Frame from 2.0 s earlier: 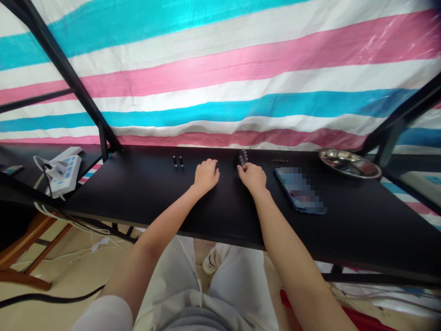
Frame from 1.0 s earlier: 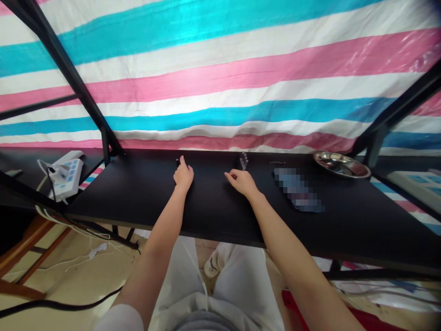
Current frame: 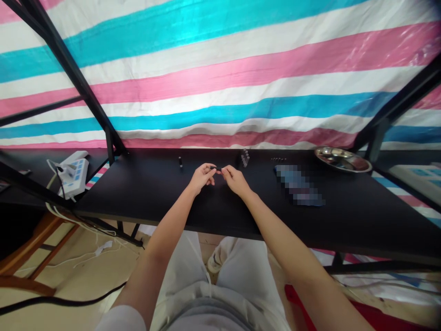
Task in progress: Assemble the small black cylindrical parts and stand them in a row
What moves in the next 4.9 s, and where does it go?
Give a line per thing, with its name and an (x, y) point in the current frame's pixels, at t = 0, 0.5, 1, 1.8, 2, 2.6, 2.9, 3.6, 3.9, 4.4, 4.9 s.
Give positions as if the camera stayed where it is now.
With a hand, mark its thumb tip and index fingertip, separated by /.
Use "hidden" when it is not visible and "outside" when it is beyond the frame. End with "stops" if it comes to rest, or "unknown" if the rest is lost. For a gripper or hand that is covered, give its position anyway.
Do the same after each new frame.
black cylindrical cap with thin wand: (211, 169) (209, 169) (211, 171) (204, 167) (205, 166) (209, 170) (225, 169) (238, 164) (238, 166) hidden hidden
small dark cylindrical tube: (218, 171) (221, 169) (221, 174) (246, 167) stops
left hand: (217, 169)/(215, 168) (214, 166)/(212, 169) (218, 172)/(215, 170) (210, 167)/(206, 167) (210, 168)/(207, 166) (216, 172)/(213, 169) (231, 173)/(229, 170) (243, 166)/(241, 164) (242, 167)/(240, 167) (236, 170)/(234, 165) unknown
right hand: (222, 170)/(222, 176) (224, 170)/(221, 172) (221, 177)/(219, 176) (245, 172)/(244, 170) (246, 171)/(246, 170) (246, 168)/(246, 169) (246, 168)/(246, 169) (246, 172)/(248, 175) (246, 170)/(247, 175) (245, 170)/(245, 175) (239, 171)/(240, 177)

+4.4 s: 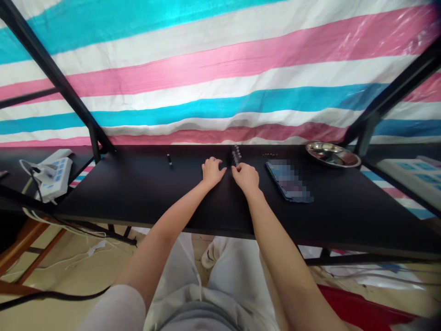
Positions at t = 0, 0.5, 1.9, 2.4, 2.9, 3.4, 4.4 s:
black cylindrical cap with thin wand: (170, 163) hidden (206, 167) (204, 167) (199, 164) (204, 167) (227, 166)
small dark cylindrical tube: (169, 157) (169, 157) (212, 168) (216, 168) (214, 170) (238, 165) (239, 168)
right hand: (234, 168)/(235, 173) (228, 169)/(230, 174) (213, 168)/(211, 168) (215, 168)/(214, 168) (216, 174)/(215, 174) (238, 169)/(238, 170) (234, 171)/(240, 167)

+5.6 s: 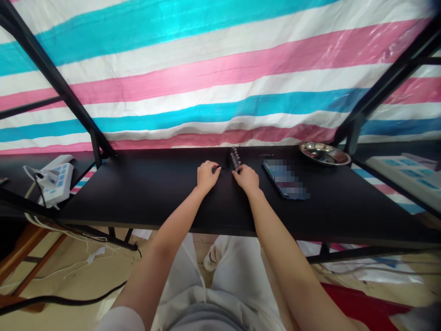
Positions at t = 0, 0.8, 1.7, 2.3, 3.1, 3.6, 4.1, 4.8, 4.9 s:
black cylindrical cap with thin wand: (215, 168) (200, 172) (201, 173) (204, 173) (184, 163) hidden hidden (172, 168) (172, 168)
small dark cylindrical tube: (238, 168) (218, 171) (218, 173) (213, 172) (186, 159) (171, 162) stops
left hand: (219, 168)/(218, 167) (207, 168)/(207, 167) (210, 170)/(209, 168) (212, 173)/(211, 172) (190, 165)/(188, 167) (173, 168)/(171, 169) (173, 170)/(170, 169) (228, 174)/(229, 159) (229, 172)/(230, 157)
right hand: (234, 172)/(237, 170) (220, 176)/(221, 177) (220, 176)/(221, 177) (215, 175)/(215, 177) (214, 177)/(212, 170) (216, 175)/(212, 170) (243, 164)/(245, 159) (235, 170)/(237, 167) (235, 170)/(237, 167)

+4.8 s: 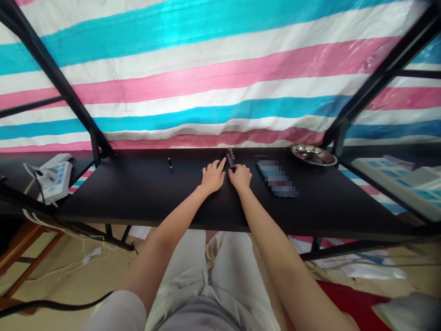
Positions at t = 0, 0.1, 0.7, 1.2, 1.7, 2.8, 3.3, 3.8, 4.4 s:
small dark cylindrical tube: (232, 165) (232, 165) (232, 165) (232, 164) (231, 165) (217, 168) (214, 170) stops
left hand: (224, 173)/(225, 159) (225, 171)/(226, 157) (222, 167)/(223, 168) (198, 171)/(199, 170) (197, 171)/(197, 170) (199, 169)/(199, 169) (200, 171)/(201, 169) (202, 170)/(204, 166) (204, 178)/(210, 165)
right hand: (230, 170)/(233, 167) (230, 169)/(233, 167) (230, 167)/(233, 166) (230, 168)/(232, 166) (230, 167)/(232, 166) (218, 172)/(219, 173) (215, 173)/(216, 175) stops

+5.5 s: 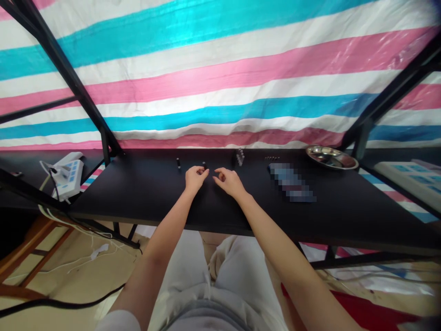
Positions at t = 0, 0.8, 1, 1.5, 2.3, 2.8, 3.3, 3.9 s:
small dark cylindrical tube: (204, 165) (183, 161) stops
black cylindrical cap with thin wand: (203, 170) (182, 166) stops
small dark cylindrical tube: hidden hidden hidden hidden (241, 163) (241, 163) (241, 162) (224, 163)
left hand: (207, 171)/(206, 171) (185, 166)/(184, 167) (185, 166)/(183, 166) (185, 165)/(183, 166) (213, 172)/(213, 172) (231, 168)/(237, 156) (228, 165)/(228, 165) (207, 167)/(206, 167)
right hand: (215, 178)/(214, 174) (216, 178)/(214, 177) (215, 178)/(214, 178) (216, 178)/(215, 178) (236, 173)/(238, 169) (235, 172)/(238, 166) (234, 170)/(237, 164) (224, 174)/(223, 171)

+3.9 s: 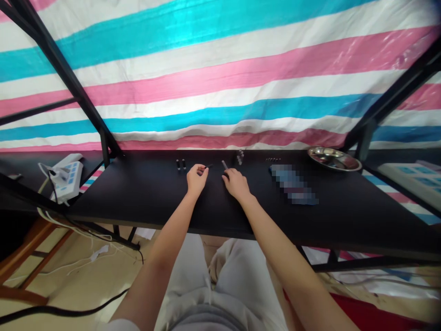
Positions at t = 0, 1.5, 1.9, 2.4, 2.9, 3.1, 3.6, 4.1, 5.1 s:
black cylindrical cap with thin wand: (201, 172) (208, 172) (208, 173) (204, 170) (189, 168) stops
small dark cylindrical tube: (225, 165) (221, 170) (214, 169) (206, 165) (189, 163) stops
left hand: (207, 170)/(206, 169) (217, 173)/(215, 169) (219, 173)/(217, 174) (208, 172)/(205, 171) (191, 169)/(189, 169) (191, 168)/(189, 168) (192, 168)/(189, 168) (219, 175)/(220, 169) (233, 162)/(234, 160)
right hand: (225, 176)/(223, 173) (223, 168)/(225, 170) (219, 171)/(219, 171) (216, 175)/(219, 173) (215, 174)/(218, 174) (215, 175)/(218, 174) (217, 174)/(220, 173) (235, 173)/(239, 168) (233, 169)/(237, 162)

